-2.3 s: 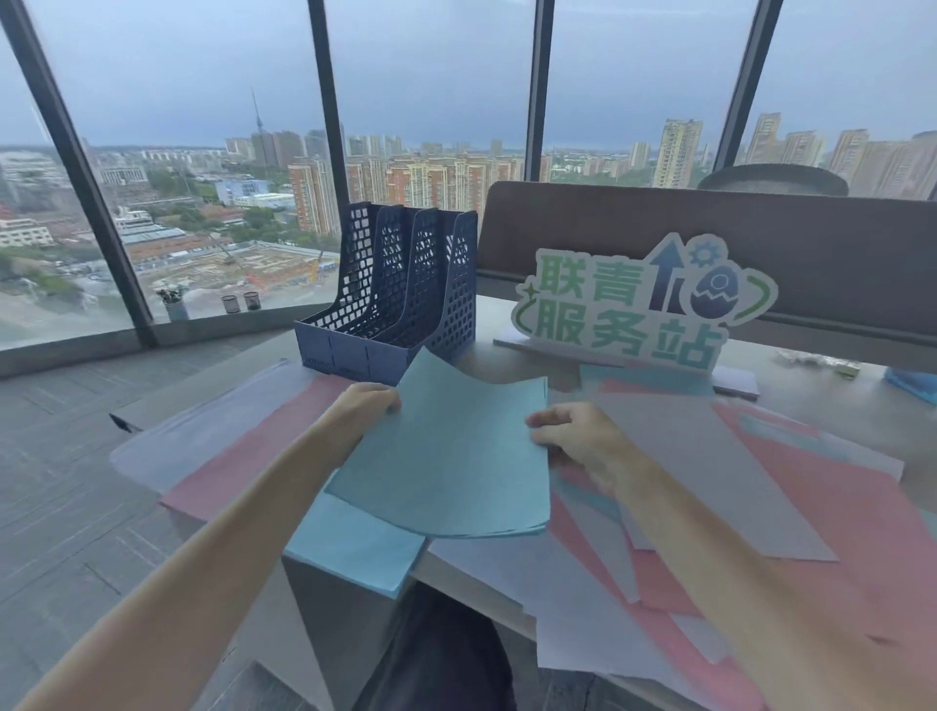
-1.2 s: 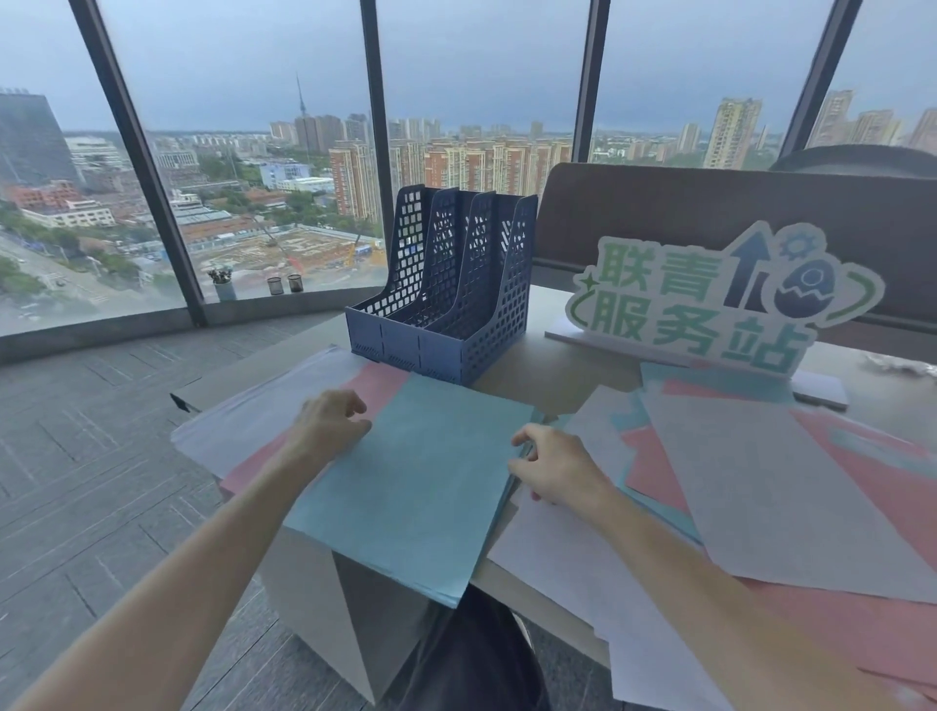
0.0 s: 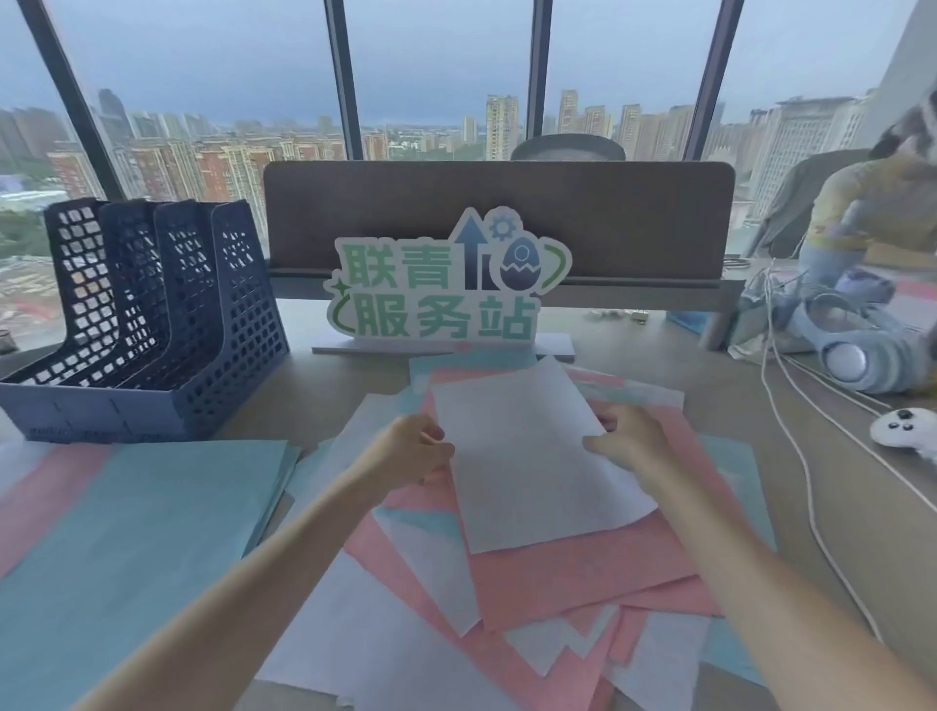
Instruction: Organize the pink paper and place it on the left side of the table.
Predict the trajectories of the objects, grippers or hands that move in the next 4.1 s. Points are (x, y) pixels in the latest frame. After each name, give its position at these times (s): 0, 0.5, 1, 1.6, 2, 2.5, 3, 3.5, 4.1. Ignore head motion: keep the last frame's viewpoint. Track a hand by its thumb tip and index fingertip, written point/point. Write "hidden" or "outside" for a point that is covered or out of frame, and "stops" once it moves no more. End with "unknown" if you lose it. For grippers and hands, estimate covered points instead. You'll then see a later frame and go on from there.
stack of pink paper: (600, 560) (590, 508) (604, 493) (655, 507) (658, 516) (671, 536) (650, 513) (659, 526) (654, 493)
stack of white paper: (530, 454) (454, 456) (433, 439) (427, 441) (411, 461) stops
left hand: (447, 447)/(443, 439) (442, 460)/(433, 446) (462, 479)/(469, 442) (479, 500)/(487, 460) (504, 507)/(501, 478) (500, 516)/(512, 467) (486, 507)/(490, 471) (493, 507)/(482, 505) (489, 520)/(511, 502)
right hand: (586, 447)/(589, 438) (552, 456)/(582, 434) (582, 448)/(636, 412) (632, 456)/(669, 427) (620, 449)/(647, 422) (646, 475)/(654, 453) (676, 472)/(692, 483) (668, 472)/(687, 477) (670, 438)/(675, 444)

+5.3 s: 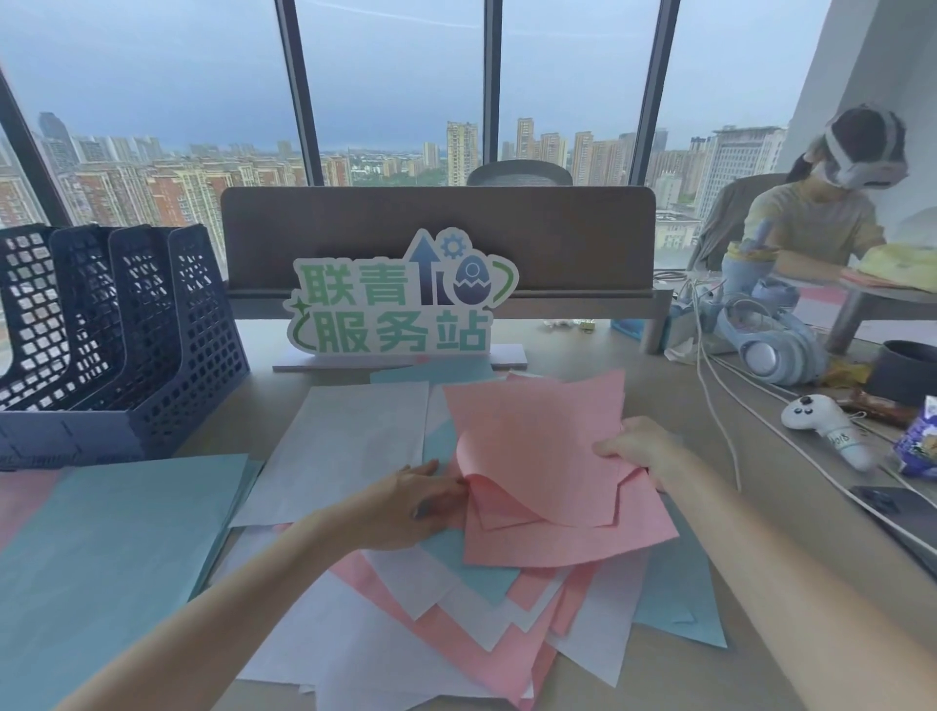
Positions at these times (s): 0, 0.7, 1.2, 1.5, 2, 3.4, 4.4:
stack of blue paper: (110, 560) (110, 560) (110, 560) (110, 560) (110, 560) (110, 560) (86, 562)
stack of pink paper: (545, 462) (527, 394) (485, 306) (481, 363) (475, 364) (15, 489) outside
left hand: (451, 516)/(475, 484) (465, 396)/(445, 398) (441, 359)/(440, 335) (438, 340)/(439, 323) (442, 395)/(444, 381) outside outside
right hand: (598, 456)/(598, 447) (592, 380)/(586, 349) (561, 331)/(553, 303) (548, 312)/(554, 284) (530, 352)/(529, 325) (2, 536)/outside (30, 617)/(27, 611)

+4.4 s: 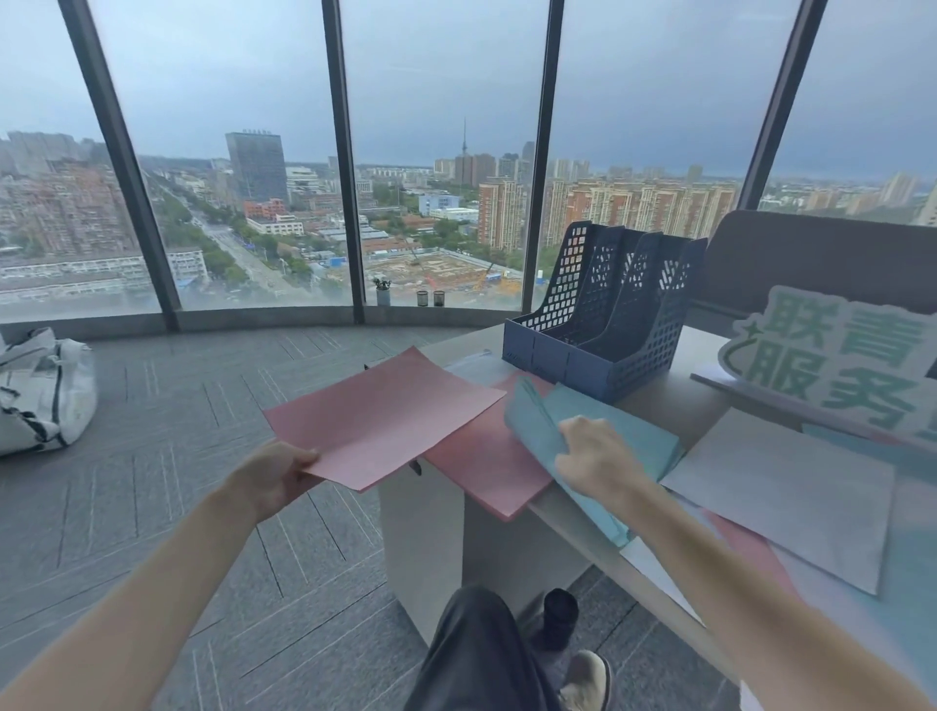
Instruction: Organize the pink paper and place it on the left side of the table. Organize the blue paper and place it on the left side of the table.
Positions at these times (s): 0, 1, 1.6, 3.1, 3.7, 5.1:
stack of blue paper: (593, 447) (585, 416) (575, 449) (588, 448) (588, 448) hidden
stack of pink paper: (384, 418) (487, 434) (491, 399) stops
blue paper sheet: (908, 542) (908, 542) (908, 542) outside outside (587, 463)
left hand: (321, 457)/(330, 439) (448, 443)/(455, 426) (421, 407)/(418, 394) (910, 567)/(909, 552) outside/(926, 497) (520, 430)/(513, 411)
right hand: (577, 460)/(577, 456) (606, 416)/(616, 421) (505, 519)/(531, 494) outside outside (654, 449)/(679, 449)

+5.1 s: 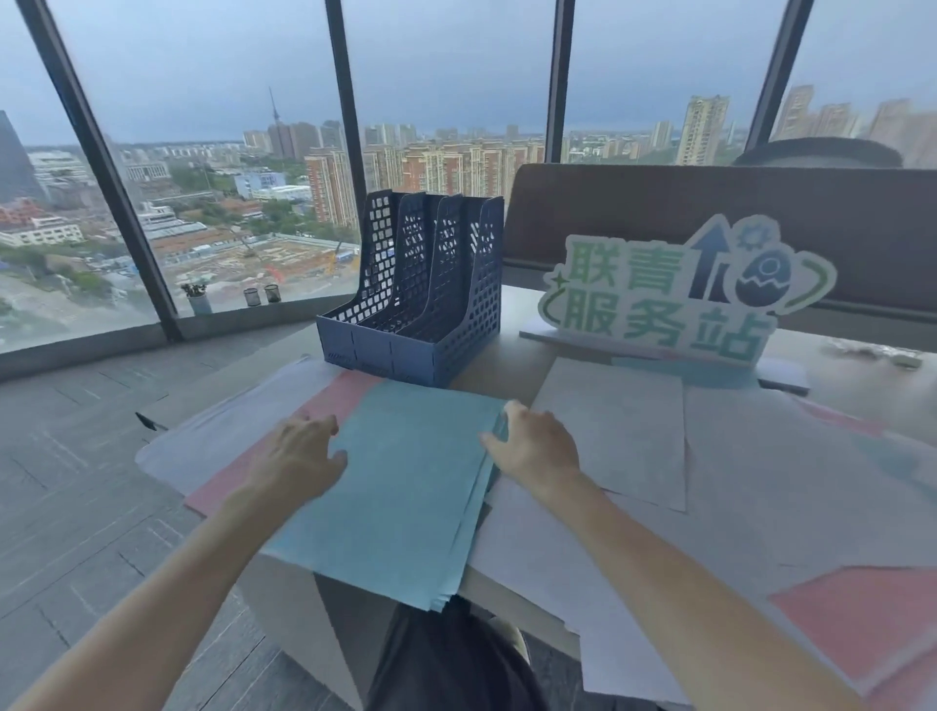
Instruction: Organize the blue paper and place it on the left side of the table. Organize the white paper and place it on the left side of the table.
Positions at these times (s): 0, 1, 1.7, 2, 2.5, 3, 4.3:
blue paper sheet: (398, 484) (415, 453) stops
stack of white paper: (615, 428) (715, 464) (732, 473) (794, 463) (761, 477) (757, 472) (714, 315)
left hand: (340, 450)/(330, 428) (708, 470)/(693, 455) (636, 445)/(634, 433) (646, 483)/(625, 438) (619, 462)/(624, 457) (685, 463)/(701, 444) (609, 383)/(615, 369)
right hand: (483, 431)/(508, 422) (785, 461)/(844, 476) (798, 488)/(846, 457) (872, 480)/(884, 489) (857, 473)/(873, 496) (837, 481)/(845, 493) (765, 366)/(759, 346)

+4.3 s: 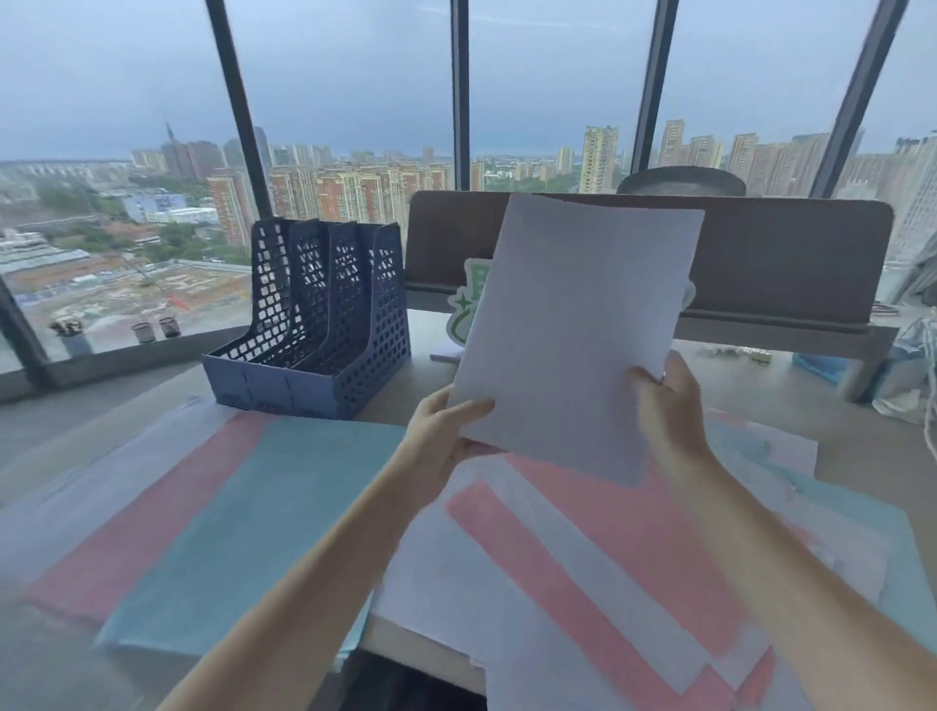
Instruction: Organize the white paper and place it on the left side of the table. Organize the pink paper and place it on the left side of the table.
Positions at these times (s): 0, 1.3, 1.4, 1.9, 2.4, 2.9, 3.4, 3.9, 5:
stack of pink paper: (154, 513) (153, 494) (156, 490) (183, 447) (193, 448) (201, 461) (185, 501) (198, 478) (198, 478)
stack of white paper: (578, 334) outside outside outside (127, 514) (139, 502) (166, 437) stops
stack of pink paper: (644, 535) (644, 535) (644, 535) (644, 535) (644, 535) (644, 535) (644, 535) (644, 535) (659, 520)
left hand: (494, 406)/(500, 391) outside outside outside outside (45, 547)/(59, 530) outside (6, 527)/(25, 516) (557, 476)/(552, 466)
right hand: (631, 376)/(625, 358) (122, 585)/(118, 577) (128, 569)/(126, 575) (187, 473)/(190, 496) (166, 486)/(164, 508) (139, 520)/(150, 530) (73, 616)/(141, 564) (149, 540)/(190, 509) (684, 485)/(701, 465)

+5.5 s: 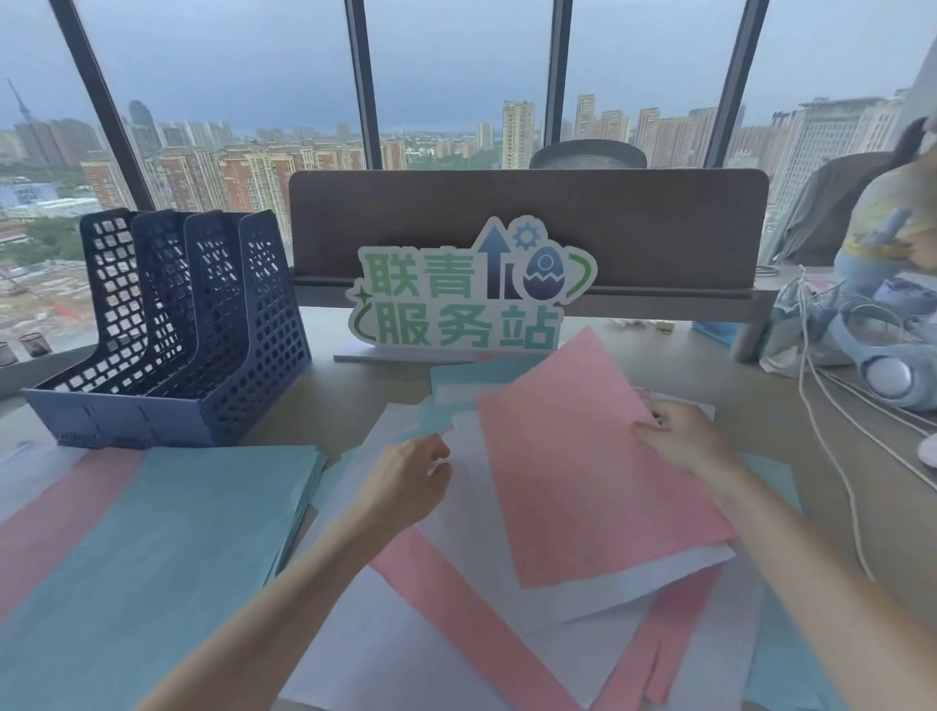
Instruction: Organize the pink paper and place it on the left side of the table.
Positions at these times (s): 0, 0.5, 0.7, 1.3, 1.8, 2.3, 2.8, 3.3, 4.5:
stack of pink paper: (586, 469) (571, 508) (577, 500) (554, 525) (565, 530) (554, 515) (596, 500) (607, 450) (592, 523)
loose white paper sheets: (476, 513) (457, 562) (446, 535) (425, 523) (424, 536) (424, 500) (407, 482) (374, 494) (370, 522)
left hand: (440, 459)/(443, 447) (413, 484)/(410, 477) (390, 471)/(377, 463) (401, 490)/(379, 479) (393, 482)/(379, 488) (421, 502)/(425, 488) (347, 491)/(354, 476) (294, 480)/(318, 466) (339, 500)/(338, 469)
right hand: (636, 431)/(624, 428) (617, 448)/(634, 454) (623, 442)/(642, 454) (596, 480)/(605, 464) (599, 476)/(599, 466) (588, 464)/(597, 460) (628, 457)/(634, 459) (679, 435)/(676, 424) (624, 431)/(627, 412)

